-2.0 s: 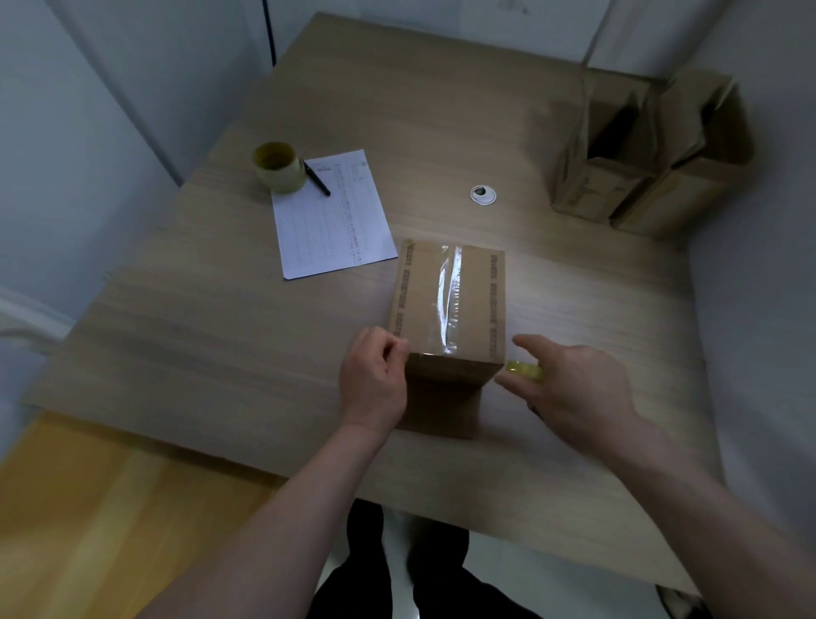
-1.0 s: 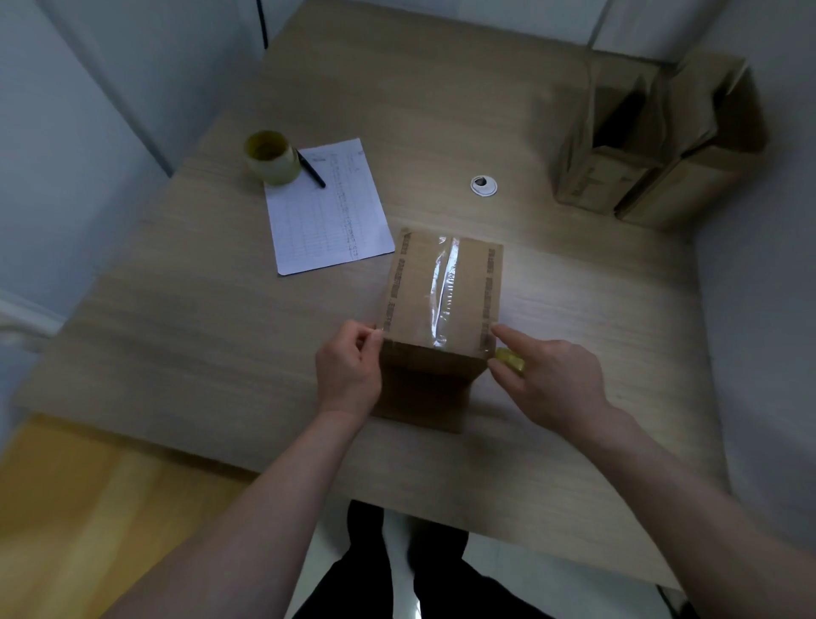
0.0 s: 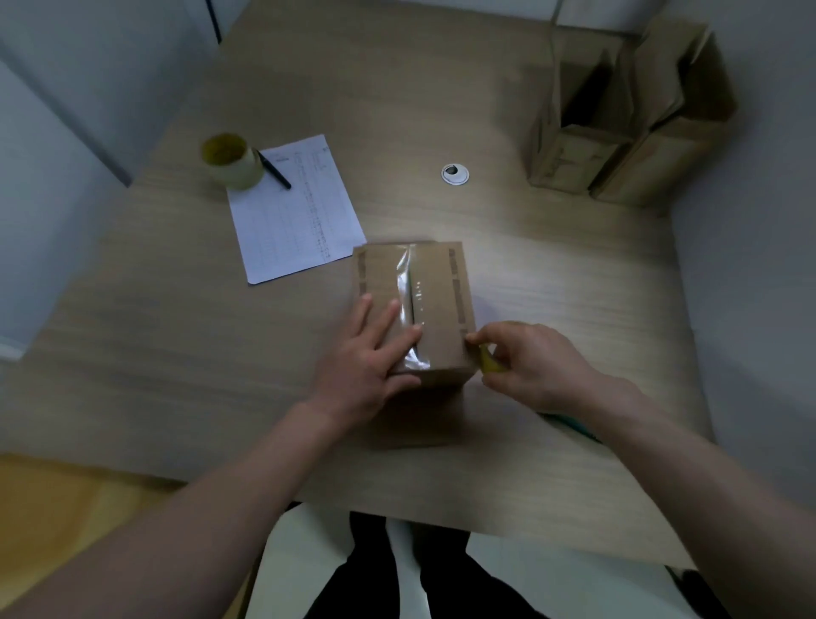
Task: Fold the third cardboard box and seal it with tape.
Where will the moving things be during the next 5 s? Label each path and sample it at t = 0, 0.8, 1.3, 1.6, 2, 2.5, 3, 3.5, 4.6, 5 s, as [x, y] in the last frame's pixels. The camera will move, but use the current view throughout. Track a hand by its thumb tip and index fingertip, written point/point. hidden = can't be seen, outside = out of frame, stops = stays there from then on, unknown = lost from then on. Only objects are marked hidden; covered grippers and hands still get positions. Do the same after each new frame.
small cardboard box with white label: [414, 322] [410, 341] [420, 341] [414, 340] [409, 333] [407, 337] [411, 345] [411, 346] [405, 339] [402, 341]
thin yellow tape roll: [493, 359] [505, 364] [499, 365] [498, 364] [507, 366] [527, 343] [538, 338] [538, 338] [502, 383] [496, 376]
green utility knife: [574, 426] [574, 426] [574, 426] [574, 426] [574, 426] [574, 426] [559, 410] [543, 411] [580, 442] [580, 442]
left hand: [417, 374]/[411, 328] [451, 367]/[454, 336] [448, 318]/[408, 279] [434, 312]/[402, 274] [491, 373]/[511, 321] [509, 352]/[514, 350] [502, 358]/[511, 344] [508, 359]/[516, 346] [508, 356]/[510, 333] [489, 349]/[499, 339]
right hand: [480, 369]/[463, 330] [502, 370]/[499, 362] [497, 360]/[504, 361] [493, 359]/[498, 360] [512, 364]/[508, 367] [521, 352]/[525, 340] [563, 428]/[565, 416] [536, 429]/[534, 414] [494, 360]/[503, 319] [492, 362]/[483, 347]

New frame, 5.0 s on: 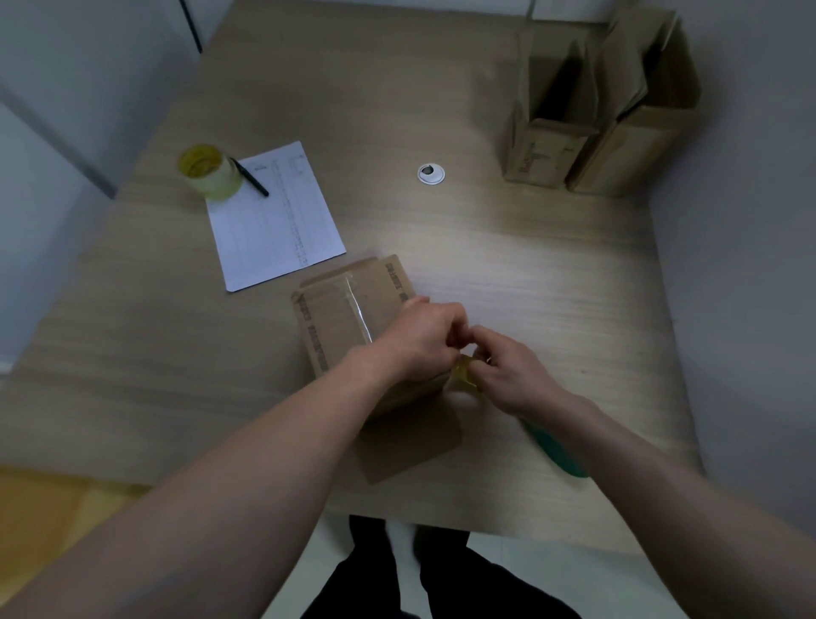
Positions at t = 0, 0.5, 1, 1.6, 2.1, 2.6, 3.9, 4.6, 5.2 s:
small cardboard box with white label: [367, 342] [366, 339] [361, 343] [364, 335] [356, 334] [312, 347] [323, 322] stops
thin yellow tape roll: [465, 373] [478, 344] [490, 316] [440, 328] [481, 335] [487, 330] hidden [411, 370] [416, 344]
left hand: [458, 346]/[466, 336] [459, 360]/[459, 340] [472, 377]/[457, 321] [355, 359]/[318, 322] [415, 351]/[347, 283] [335, 396]/[333, 285] [390, 384]/[393, 381] [284, 379]/[287, 397] [281, 367]/[278, 378]
right hand: [463, 359]/[453, 345] [471, 346]/[472, 348] [501, 303]/[501, 307] [452, 320]/[450, 324] [500, 315]/[498, 316] [504, 308]/[501, 311] [385, 387]/[390, 387] [403, 376]/[389, 356] [400, 340]/[384, 299]

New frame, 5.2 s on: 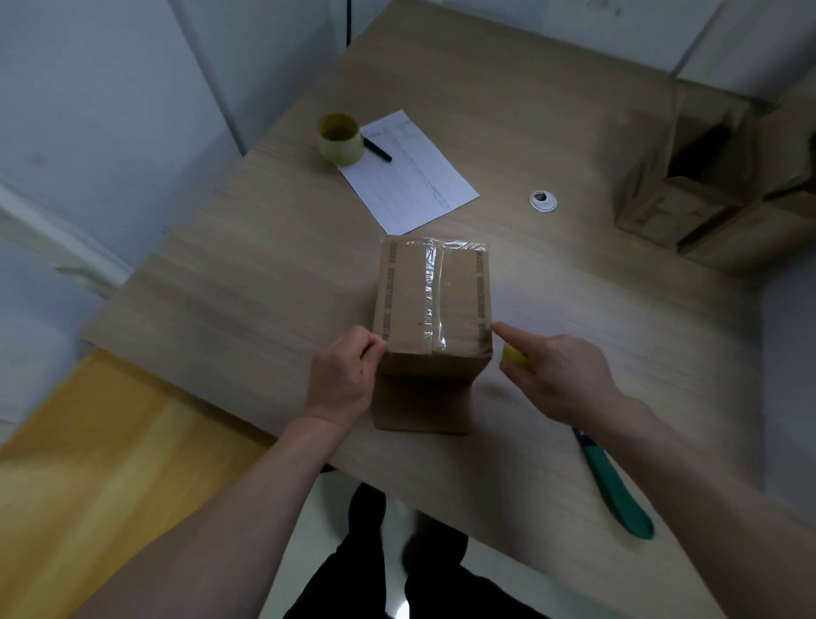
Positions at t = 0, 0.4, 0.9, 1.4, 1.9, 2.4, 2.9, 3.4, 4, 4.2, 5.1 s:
small cardboard box with white label: [432, 314] [432, 314] [431, 309] [433, 304] [436, 311] [432, 319] [427, 326] stops
thin yellow tape roll: [514, 359] [513, 346] [512, 340] [502, 345] [516, 363] [527, 353] [534, 346] [536, 343] [541, 341] stops
green utility knife: [615, 485] [615, 485] [615, 485] [615, 485] [615, 485] [615, 485] [615, 485] [592, 451] [546, 419] [544, 419] [537, 406]
left hand: [383, 341]/[375, 351] [375, 332]/[353, 306] [419, 350]/[418, 307] [498, 347]/[494, 297] [487, 367]/[496, 336] [516, 366]/[522, 351] [520, 354]/[518, 352] [503, 350]/[507, 340] [508, 357]/[505, 343] [512, 356]/[508, 342] [513, 350]/[510, 335]
right hand: [500, 350]/[492, 307] [489, 352]/[484, 309] [486, 361]/[483, 322] [479, 362]/[484, 321] [514, 386]/[517, 362] [520, 374]/[521, 360] [531, 366]/[536, 356] [595, 477]/[606, 447] [534, 431]/[523, 400] [530, 428]/[517, 398] [526, 416]/[517, 386]

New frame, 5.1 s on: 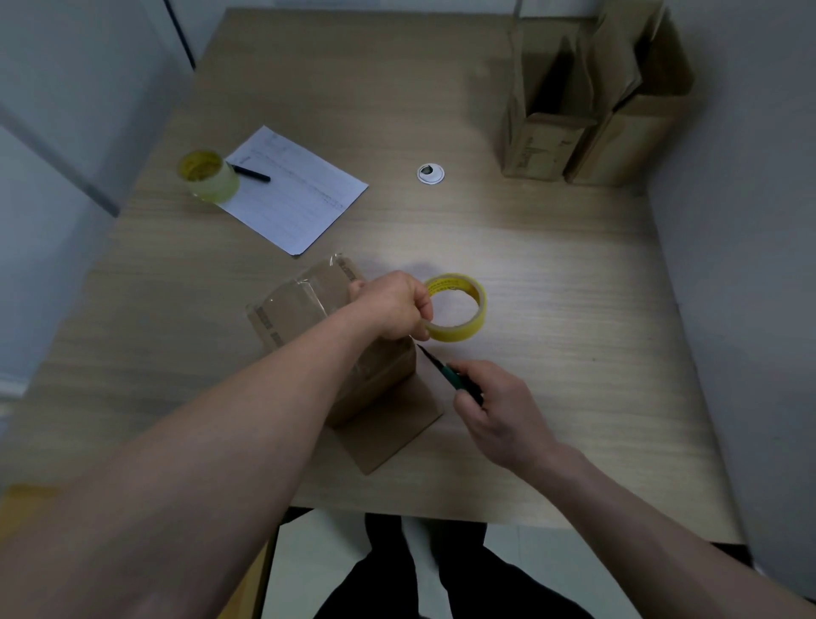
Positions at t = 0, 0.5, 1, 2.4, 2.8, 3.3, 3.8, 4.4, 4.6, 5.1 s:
thin yellow tape roll: [453, 308] [453, 306] [453, 306] [455, 300] [430, 320] [422, 339] [492, 343] [566, 348] stops
green utility knife: [459, 380] [461, 378] [454, 377] hidden [535, 404] stops
left hand: [433, 331]/[423, 318] [434, 331]/[423, 318] [433, 331]/[422, 317] [438, 328]/[425, 316] [420, 328]/[420, 314] [412, 343]/[410, 319] [419, 342]/[413, 319] [416, 338]/[425, 321] [412, 314]/[401, 284] [356, 395]/[326, 350]
right hand: [458, 391]/[444, 365] [459, 386]/[443, 362] [452, 383]/[439, 358] [431, 341]/[426, 297] [415, 335]/[413, 306] [419, 337]/[409, 328] [510, 327]/[523, 331] [536, 366]/[540, 356] [490, 332]/[510, 307] [365, 359]/[370, 321]

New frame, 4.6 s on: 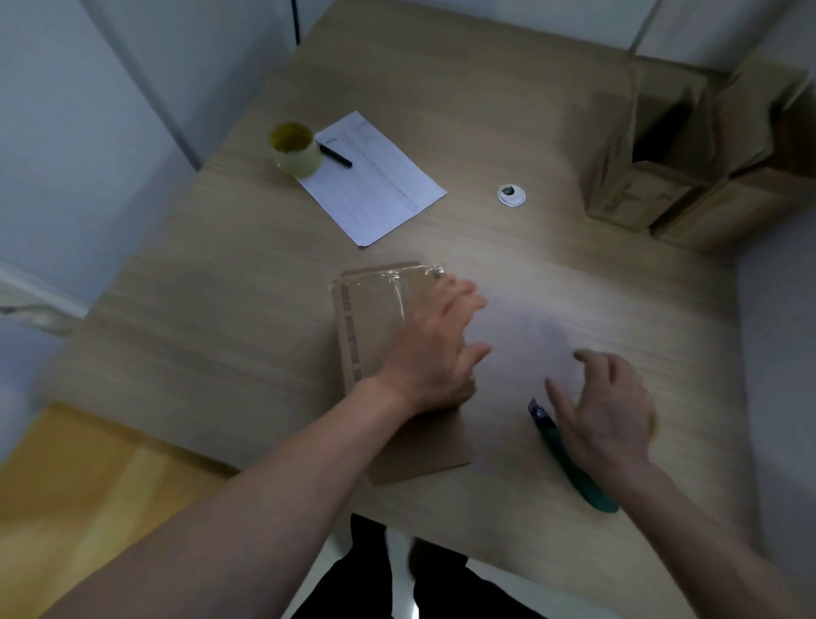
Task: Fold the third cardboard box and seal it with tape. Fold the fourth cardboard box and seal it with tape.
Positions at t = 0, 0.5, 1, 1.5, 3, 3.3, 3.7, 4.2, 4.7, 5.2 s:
small cardboard box with white label: [402, 351] [379, 345] [378, 342] [391, 335] [469, 201] [490, 318] [493, 281] [528, 128] [574, 80] [577, 85]
left hand: [480, 340]/[473, 307] [402, 406]/[380, 352] [389, 400]/[383, 358] [363, 276]/[350, 262] [378, 264]/[389, 230] [444, 291]/[440, 306] [470, 344]/[421, 256] [469, 151]/[468, 185] [535, 106]/[536, 126] [510, 127]/[503, 123]
right hand: [550, 377]/[575, 355] [419, 372]/[428, 334] [381, 290]/[399, 257] [426, 263]/[423, 270] [601, 204]/[524, 223] [533, 294]/[525, 311] [488, 348]/[514, 274] [583, 186]/[565, 224] [616, 128]/[596, 145] [606, 145]/[627, 145]

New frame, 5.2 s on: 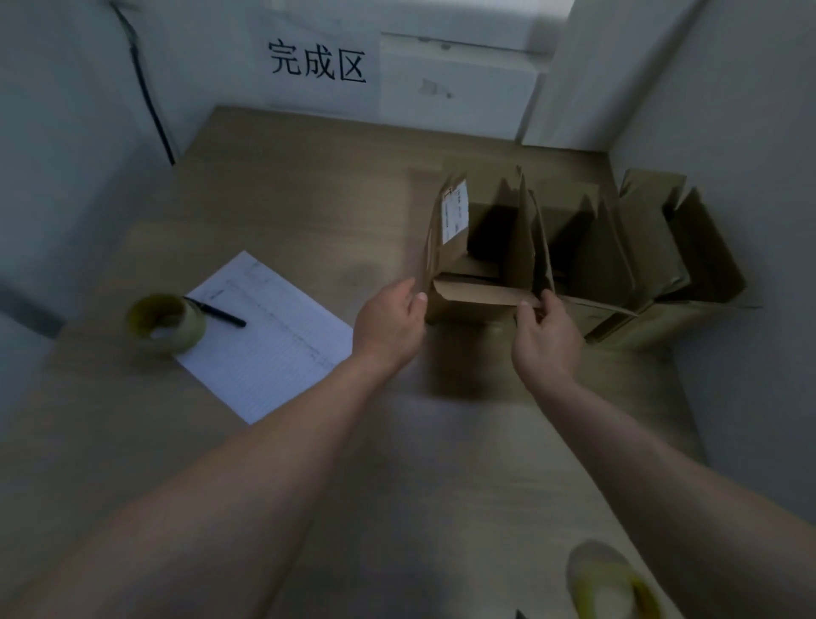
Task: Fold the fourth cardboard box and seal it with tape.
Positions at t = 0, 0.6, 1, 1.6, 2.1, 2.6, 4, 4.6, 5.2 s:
small cardboard box with white label: [485, 249] [539, 395] [539, 395] hidden hidden hidden hidden hidden hidden
left hand: [420, 291]/[411, 277] outside unknown
right hand: [529, 298]/[549, 287] [415, 565]/[423, 476] outside unknown

